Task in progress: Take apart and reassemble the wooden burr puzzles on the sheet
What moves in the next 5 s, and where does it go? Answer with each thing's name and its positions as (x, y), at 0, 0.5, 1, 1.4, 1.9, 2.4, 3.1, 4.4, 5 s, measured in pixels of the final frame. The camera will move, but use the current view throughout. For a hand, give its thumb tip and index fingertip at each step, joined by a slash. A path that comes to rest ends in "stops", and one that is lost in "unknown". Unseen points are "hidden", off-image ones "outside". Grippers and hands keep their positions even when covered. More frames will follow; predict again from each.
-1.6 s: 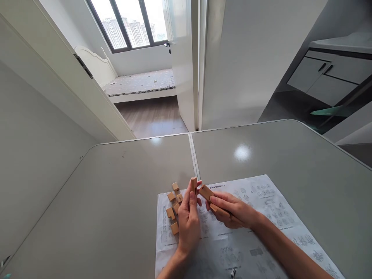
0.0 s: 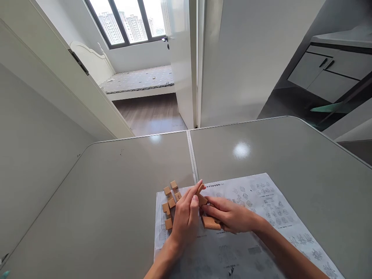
dark wooden slotted slat: (201, 188) (202, 189) (194, 187) (190, 186) (192, 184) (193, 185) (195, 185) (196, 188) (196, 189)
dark wooden notched slat: (211, 222) (211, 221) (213, 219) (213, 217) (212, 216) (212, 215) (210, 214) (209, 216) (208, 216)
left hand: (194, 196)/(203, 181) (197, 197)/(204, 180) (192, 192)/(196, 180) (189, 191)/(192, 179) (191, 192)/(193, 176) (193, 190)/(195, 176) (195, 191)/(197, 176) (197, 192)/(200, 178) (197, 193)/(200, 179)
right hand: (200, 205)/(208, 217) (201, 204)/(205, 216) (202, 205)/(210, 214) (202, 203)/(207, 216) (202, 200)/(205, 212) (202, 200)/(204, 212) (202, 200)/(195, 206) (201, 202)/(209, 216) (200, 202)/(205, 215)

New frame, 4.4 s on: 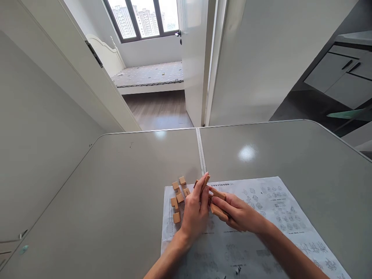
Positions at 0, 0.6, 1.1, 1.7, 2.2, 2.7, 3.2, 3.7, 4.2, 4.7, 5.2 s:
dark wooden slotted slat: (205, 184) (206, 185) (206, 185) (206, 184) (202, 180) (203, 180) (214, 189) (211, 190) (212, 197) (217, 202) (214, 201)
dark wooden notched slat marked 1: (213, 191) (212, 191) (213, 191) (214, 192) (211, 190) (211, 190) (217, 203) (217, 207) (216, 211) (217, 218) (215, 219)
dark wooden notched slat: (219, 212) (218, 213) (220, 212) (219, 212) (222, 210) (247, 215) (249, 197) (222, 186) (222, 191) (210, 204) (207, 204)
left hand: (207, 188)/(209, 175) (207, 189)/(210, 175) (208, 189)/(211, 175) (206, 189)/(210, 174) (203, 186)/(204, 173) (202, 185)/(196, 173) (209, 188)/(212, 180) (211, 189)/(214, 182) (206, 188)/(213, 185) (203, 188)/(216, 188) (204, 187)/(207, 201)
right hand: (211, 198)/(218, 212) (211, 198)/(214, 211) (213, 197)/(216, 210) (211, 197)/(215, 209) (216, 199)/(226, 213) (244, 202)/(242, 214) (238, 180)/(241, 190) (229, 182)/(233, 192) (227, 186)/(226, 197) (219, 195)/(224, 203) (220, 200)/(222, 209)

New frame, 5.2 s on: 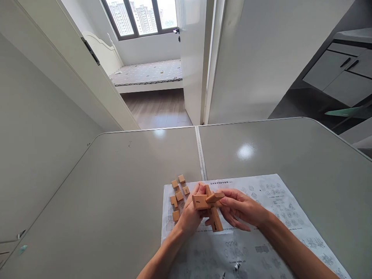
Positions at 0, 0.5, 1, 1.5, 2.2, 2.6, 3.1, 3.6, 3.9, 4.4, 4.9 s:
dark wooden slotted slat: (213, 199) (209, 206) (215, 204) (237, 163) (260, 167) stops
dark wooden notched slat marked 1: (214, 217) (210, 219) (213, 218) (239, 166) (260, 168) stops
dark wooden notched slat: (206, 201) (206, 206) (207, 207) (238, 164) (259, 167) stops
left hand: (204, 185)/(207, 199) (204, 185)/(211, 196) (206, 184)/(216, 196) (196, 179)/(209, 175) (196, 180)/(208, 178) (197, 179)/(207, 179) (206, 184)/(210, 192) (206, 199)/(194, 212) (196, 218)/(184, 184) (192, 198)/(180, 172) (191, 194)/(184, 173)
right hand: (219, 198)/(221, 207) (217, 204)/(220, 212) (221, 208)/(230, 221) (238, 172)/(238, 177) (252, 165)/(252, 164) (254, 164)/(252, 161) (227, 176)/(224, 179) (223, 181)/(220, 184) stops

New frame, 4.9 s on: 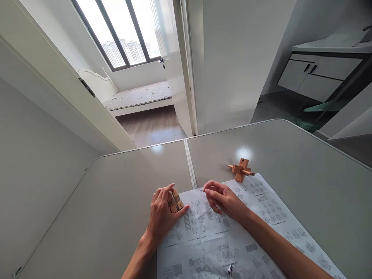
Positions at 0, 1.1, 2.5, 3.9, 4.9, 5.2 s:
light wooden notched block marked 1: hidden (192, 209) (183, 203) (190, 206) (193, 207) (195, 210)
light wooden notched block marked 2: (172, 203) (198, 206) (195, 205) stops
light wooden notched block marked 3: (177, 199) (205, 204) (204, 197) (200, 201) (192, 202) (190, 205)
left hand: (185, 205)/(175, 185) (203, 229)/(197, 195) (195, 208)/(190, 189) (201, 213)/(189, 194) (205, 218)/(192, 195) (207, 221)/(194, 197)
right hand: (205, 190)/(205, 193) (207, 187)/(207, 192) (204, 213)/(201, 191) (197, 217)/(200, 195) (197, 203)/(201, 204) (197, 206)/(199, 203)

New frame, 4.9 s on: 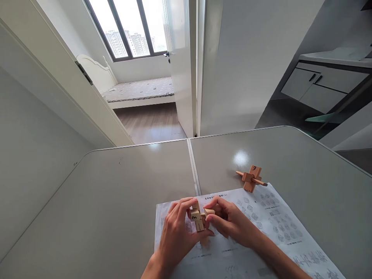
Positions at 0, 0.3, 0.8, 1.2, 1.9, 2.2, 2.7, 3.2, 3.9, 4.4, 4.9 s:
light wooden notched block marked 1: (198, 218) (201, 222) (203, 228) (203, 228) (201, 230) (202, 233) (200, 233) (201, 234) (205, 224) stops
left hand: (211, 231)/(198, 204) (213, 235)/(201, 207) (216, 239)/(205, 211) (215, 237)/(207, 209) (199, 217)/(205, 211) (201, 218)/(206, 216) (197, 212)/(205, 216) (198, 212)/(204, 221) (218, 244)/(204, 210) (217, 239)/(205, 210) (218, 238)/(207, 211)
right hand: (205, 215)/(207, 215) (204, 218)/(205, 214) (205, 213)/(200, 207) (206, 209)/(206, 222) (204, 218)/(205, 221) (204, 216)/(205, 226) (203, 215)/(207, 227) (203, 213)/(207, 229) (207, 206)/(206, 217) (207, 204)/(212, 216) (207, 203)/(213, 215)

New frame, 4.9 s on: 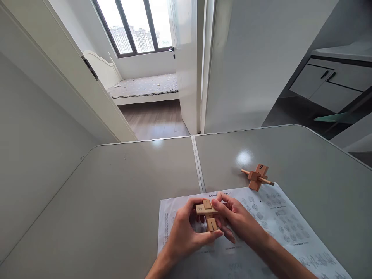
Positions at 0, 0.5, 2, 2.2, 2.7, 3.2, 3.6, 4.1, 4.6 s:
light wooden notched block marked 1: (210, 218) (210, 218) (196, 201) (204, 209) (211, 217) (211, 222) (212, 223) (252, 210) (280, 209)
light wooden notched block marked 2: hidden hidden (214, 203) (213, 207) (216, 209) (210, 210) (214, 216) (254, 212) (284, 213)
light wooden notched block marked 3: (205, 209) (205, 209) (193, 193) (200, 201) (206, 209) (203, 208) (206, 217) (250, 209) (279, 208)
left hand: (222, 234)/(211, 207) (223, 234)/(211, 207) (208, 210)/(193, 187) (214, 219)/(200, 192) (218, 225)/(212, 200) (222, 237)/(211, 202) (219, 233)/(210, 201) (202, 207)/(195, 186) (196, 201)/(192, 189)
right hand: (212, 199)/(217, 211) (212, 198)/(217, 211) (213, 217)/(210, 195) (216, 215)/(205, 198) (214, 223)/(203, 203) (218, 210)/(215, 218) (215, 201)/(229, 228) (256, 209)/(257, 235) (286, 210)/(286, 225)

